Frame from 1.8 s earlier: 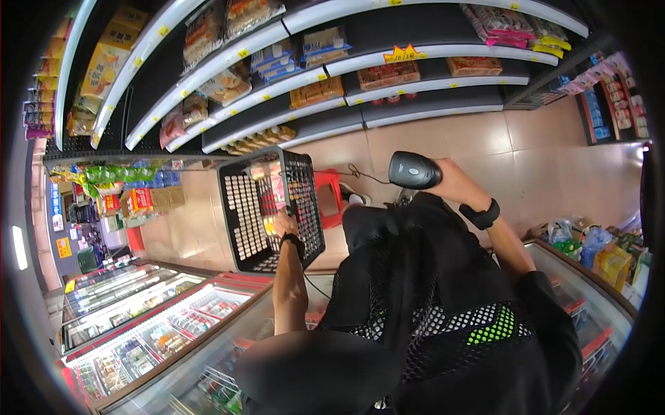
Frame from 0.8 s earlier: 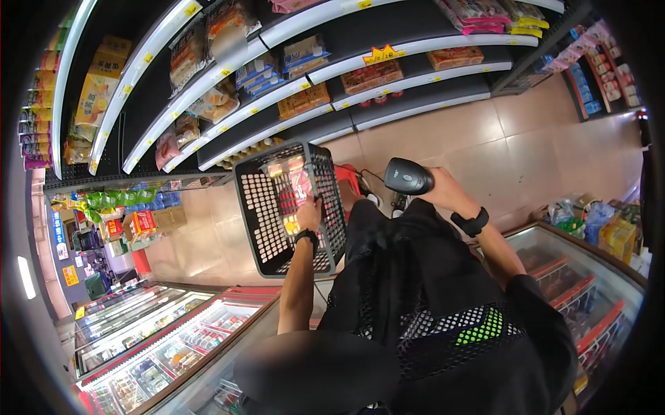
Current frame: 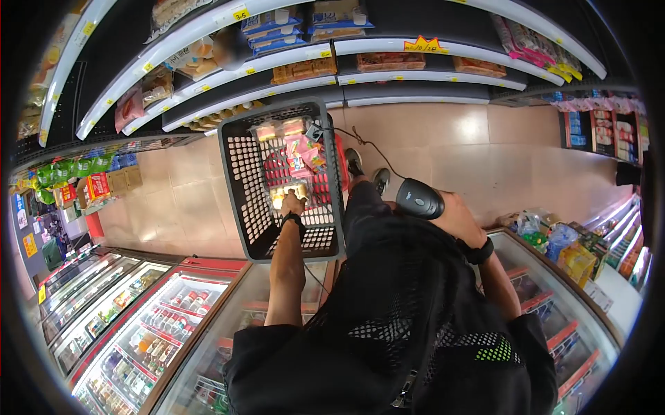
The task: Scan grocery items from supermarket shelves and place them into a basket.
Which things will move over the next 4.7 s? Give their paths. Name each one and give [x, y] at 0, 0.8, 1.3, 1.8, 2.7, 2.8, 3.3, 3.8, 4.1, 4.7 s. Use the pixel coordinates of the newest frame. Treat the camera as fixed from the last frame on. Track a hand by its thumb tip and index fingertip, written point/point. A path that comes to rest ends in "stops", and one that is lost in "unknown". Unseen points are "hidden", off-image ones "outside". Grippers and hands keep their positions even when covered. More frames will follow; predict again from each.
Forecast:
black handheld barcode scanner: [420, 198] [396, 166] [388, 157] [366, 150] [483, 202] [499, 207] [527, 206] [546, 198] [542, 182] [500, 157]
clear tray pack of yellow pastries: [289, 194] [288, 195] [287, 197] [287, 200] [382, 172] [407, 170] [456, 151] [478, 42] [445, 19] [432, 20]
left hand: [305, 198]/[293, 190] [300, 189]/[284, 187] [298, 193]/[287, 199] [292, 194]/[285, 199] [360, 211]/[387, 179] [390, 203]/[408, 175] [459, 168]/[445, 147] [466, 62]/[474, 17] [435, 33]/outside unknown
right hand: [419, 211]/[421, 190] [400, 180]/[401, 157] [392, 172]/[393, 145] [369, 163]/[370, 142] [492, 228]/[478, 201] [507, 232]/[495, 204] [529, 227]/[526, 192] [546, 216]/[545, 191] [543, 198]/[541, 174] [501, 174]/[499, 155]

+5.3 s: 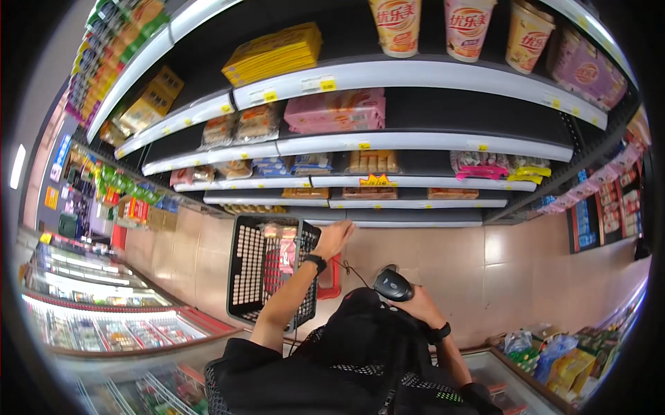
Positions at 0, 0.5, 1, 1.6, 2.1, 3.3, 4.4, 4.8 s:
black handheld barcode scanner: [393, 284] [387, 287] [335, 281] [338, 284] [328, 270] [349, 254] [449, 259] [460, 252]
cake slice in clear wrapper: [289, 232] [289, 232] [289, 232] [291, 232] [269, 230] [301, 237] [437, 159] [429, 156]
left hand: [354, 226]/[350, 226] [289, 281]/[287, 281] [287, 271]/[279, 263] [290, 235]/[290, 228] [261, 232]/[262, 230] [287, 194]/[283, 206] [441, 153]/[438, 145] [424, 154]/[421, 140]
right hand: [391, 301]/[396, 290] [385, 303]/[388, 291] [333, 293]/[338, 281] [330, 293]/[344, 282] [322, 280]/[333, 270] [354, 271]/[353, 246] [450, 274]/[450, 259] [458, 266]/[460, 254]

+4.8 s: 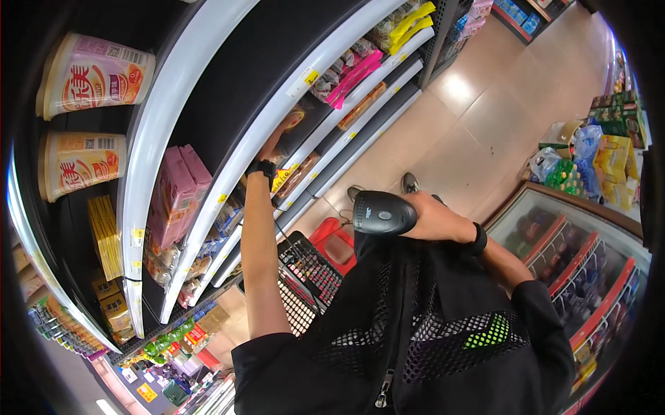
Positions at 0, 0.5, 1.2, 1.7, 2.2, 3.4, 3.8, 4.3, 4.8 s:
black handheld barcode scanner: [383, 213] [385, 207] [385, 209] [373, 225] [320, 258] [310, 287] [272, 300] [269, 319] [309, 266]
clear tray pack of yellow pastries: hidden hidden [270, 156] [253, 178] stops
cake slice in clear wrapper: [269, 266] [269, 266] [269, 266] [269, 266] [269, 266] [266, 272] [260, 307] [256, 328] [274, 282]
left hand: [284, 125]/[273, 112] [269, 121]/[256, 113] [256, 122]/[242, 114] [296, 162]/[278, 155] [281, 284]/[281, 285] [266, 277]/[267, 276] [248, 314]/[249, 316] [249, 342]/[251, 343] [256, 287]/[258, 288]
right hand: [391, 232]/[388, 212] [392, 226]/[383, 198] [393, 227]/[390, 207] [384, 241]/[377, 220] [329, 270]/[324, 254] [317, 300]/[309, 281] [278, 306]/[273, 293] [278, 326]/[272, 315] [321, 280]/[312, 261]

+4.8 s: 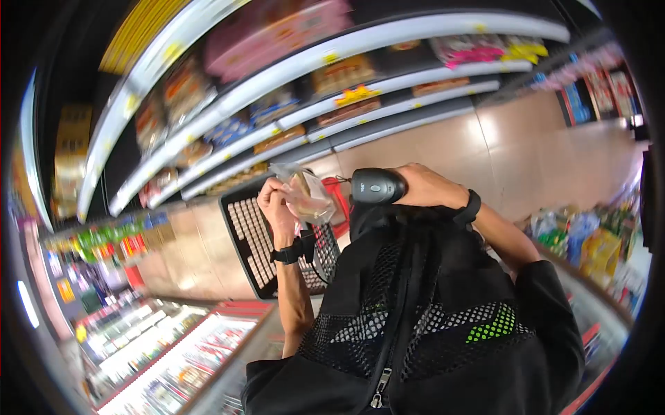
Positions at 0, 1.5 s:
black handheld barcode scanner: [378, 186] [502, 168]
cake slice in clear wrapper: [306, 195] [414, 54]
left hand: [282, 192]/[285, 193] [427, 51]/[418, 37]
right hand: [388, 206]/[381, 183] [504, 186]/[499, 167]

